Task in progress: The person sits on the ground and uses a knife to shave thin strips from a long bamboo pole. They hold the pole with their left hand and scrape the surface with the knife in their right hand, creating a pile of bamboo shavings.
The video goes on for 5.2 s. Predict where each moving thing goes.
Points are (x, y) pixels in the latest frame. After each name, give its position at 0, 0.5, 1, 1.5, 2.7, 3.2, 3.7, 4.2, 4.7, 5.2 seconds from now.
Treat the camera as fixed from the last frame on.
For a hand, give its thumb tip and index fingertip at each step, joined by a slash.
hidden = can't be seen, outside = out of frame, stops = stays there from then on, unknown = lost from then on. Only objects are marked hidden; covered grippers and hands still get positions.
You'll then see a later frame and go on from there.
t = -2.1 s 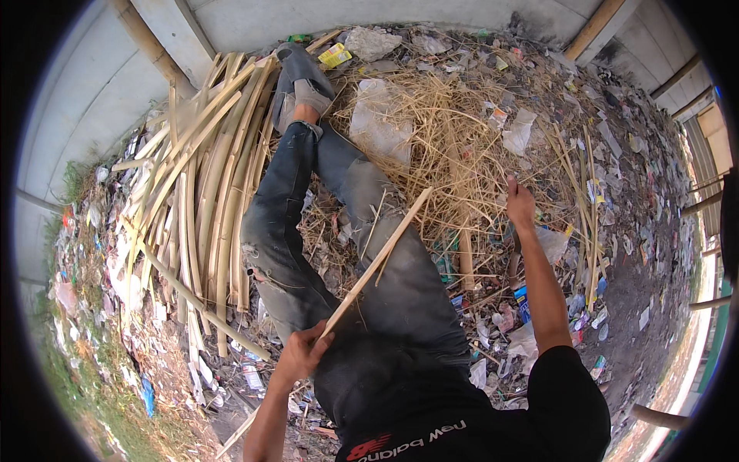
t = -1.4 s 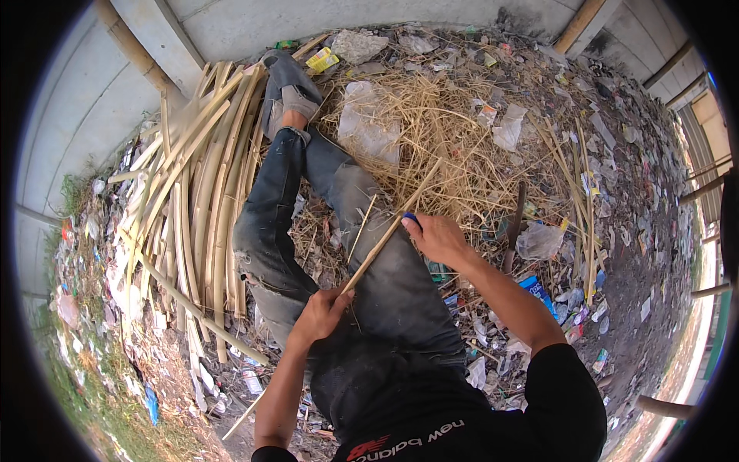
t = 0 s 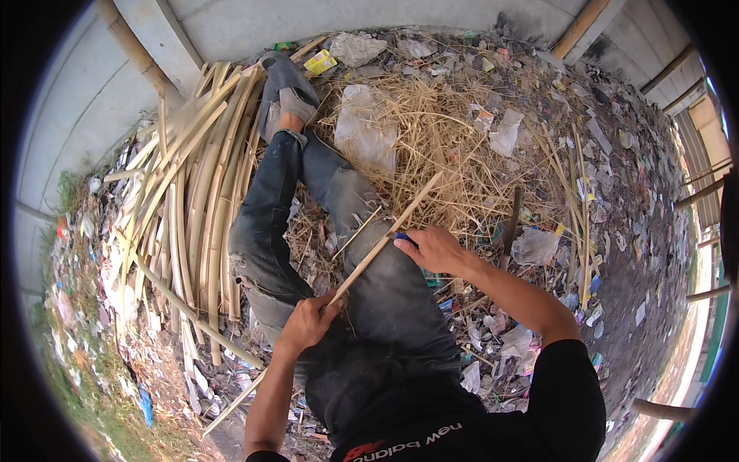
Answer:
blue-handled knife: (402, 237) (411, 219) (394, 257) (469, 186) (457, 198) (415, 218) (394, 240) (415, 214) (459, 171) (433, 196)
left hand: (338, 303)/(333, 292) (343, 298)/(339, 286) (352, 296)/(343, 278) (339, 309)/(330, 286) (335, 311)/(326, 286) (354, 292)/(347, 281) (348, 295)/(343, 283) (335, 302)/(333, 304) (334, 301)/(332, 291) (309, 461)/(327, 421)
right hand: (402, 235)/(417, 239) (406, 224)/(417, 230) (390, 264)/(406, 263) (462, 183)/(467, 198) (451, 197)/(459, 214) (406, 226)/(421, 236) (391, 241)/(410, 247) (405, 218)/(422, 231) (455, 168)/(460, 195) (418, 193)/(421, 203)

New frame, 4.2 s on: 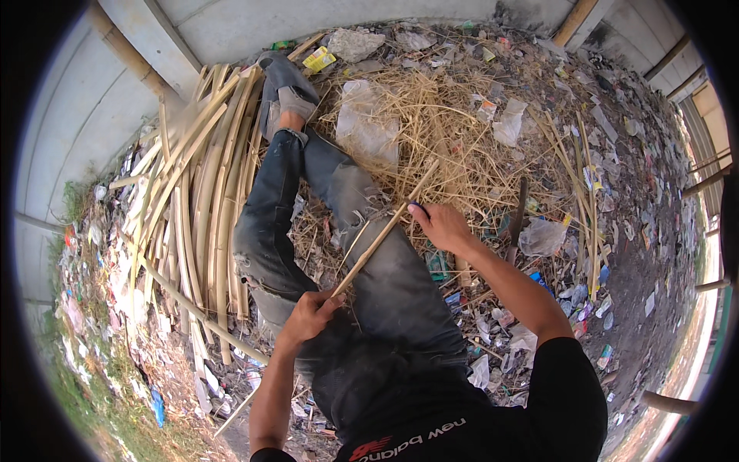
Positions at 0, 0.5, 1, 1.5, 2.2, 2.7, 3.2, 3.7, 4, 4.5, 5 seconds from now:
long flat bamboo strip: (341, 289) (343, 284) (343, 290) (344, 291) (357, 279) (358, 279) (330, 322) (343, 304) (344, 306) (343, 307) (350, 298)
blue-handled knife: (419, 208) (463, 163) (437, 189) (438, 195) (396, 250) (395, 250) (471, 205) (443, 202) (441, 204) (442, 206) (428, 221)
left hand: (340, 298)/(339, 300) (340, 297)/(338, 287) (308, 456)/(327, 416) unknown
right hand: (409, 212)/(426, 225) (459, 161)/(465, 187) (421, 187)/(425, 197) (421, 195)/(425, 206) (394, 253)/(412, 260) (389, 254)/(410, 263) (465, 199)/(471, 221) (424, 203)/(434, 214) (423, 203)/(430, 217) (424, 204)/(429, 218) (419, 222)/(429, 235)

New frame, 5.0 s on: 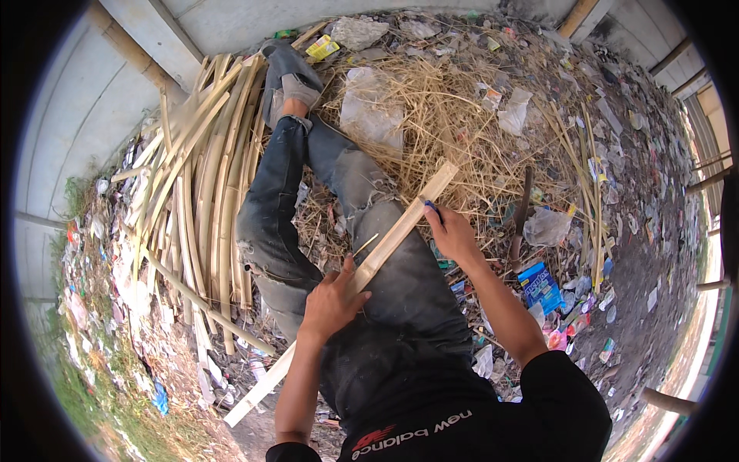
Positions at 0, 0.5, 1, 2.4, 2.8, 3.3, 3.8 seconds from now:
long flat bamboo strip: (354, 285) (359, 282) (328, 321) (337, 294) stops
blue-handled knife: (433, 208) (406, 244) (428, 217) (447, 192) (451, 190) (492, 172) (448, 184)
left hand: (365, 293)/(348, 258) (375, 282)/(367, 245) (327, 341)/(322, 306) (352, 289)/(352, 277) (353, 286)/(352, 281) (349, 285)/(341, 301) (349, 285)/(341, 301)
right hand: (424, 209)/(434, 223) (399, 249)/(421, 257) (422, 217)/(437, 236) (430, 200)/(445, 214) (432, 196)/(449, 214) (481, 164)/(488, 189) (433, 190)/(445, 206)

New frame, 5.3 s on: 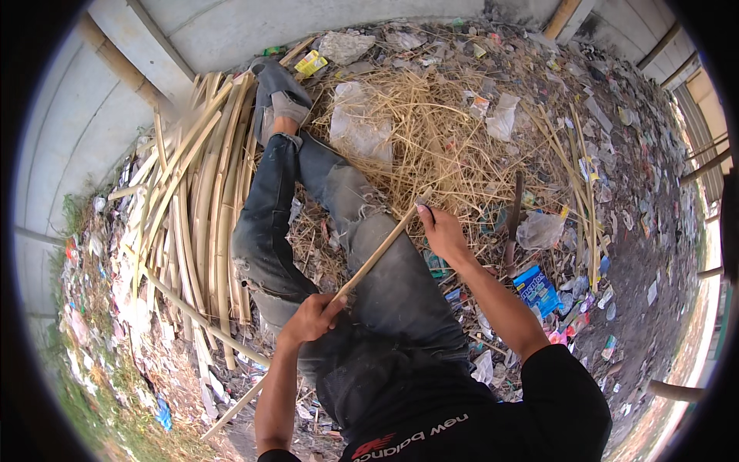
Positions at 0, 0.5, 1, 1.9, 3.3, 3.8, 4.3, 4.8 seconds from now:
long flat bamboo strip: (327, 310) (347, 289) (351, 285) (355, 279) (354, 304) (353, 291) (351, 297) (348, 299)
blue-handled knife: (427, 211) (393, 244) (403, 238) (420, 227) (450, 216) (402, 251) (401, 255) (438, 212)
left hand: (345, 297)/(338, 316) (368, 271)/(359, 295) (373, 267)/(361, 291) (377, 271)/(355, 277) (356, 295)/(356, 292) (363, 273)/(365, 270) (358, 284)/(360, 282) (349, 290)/(348, 288)
right hand: (420, 208)/(424, 220) (385, 245)/(397, 252) (378, 249)/(394, 264) (413, 227)/(418, 229) (441, 211)/(454, 233) (392, 252)/(417, 264) (394, 261)/(417, 266) (430, 212)/(439, 224)

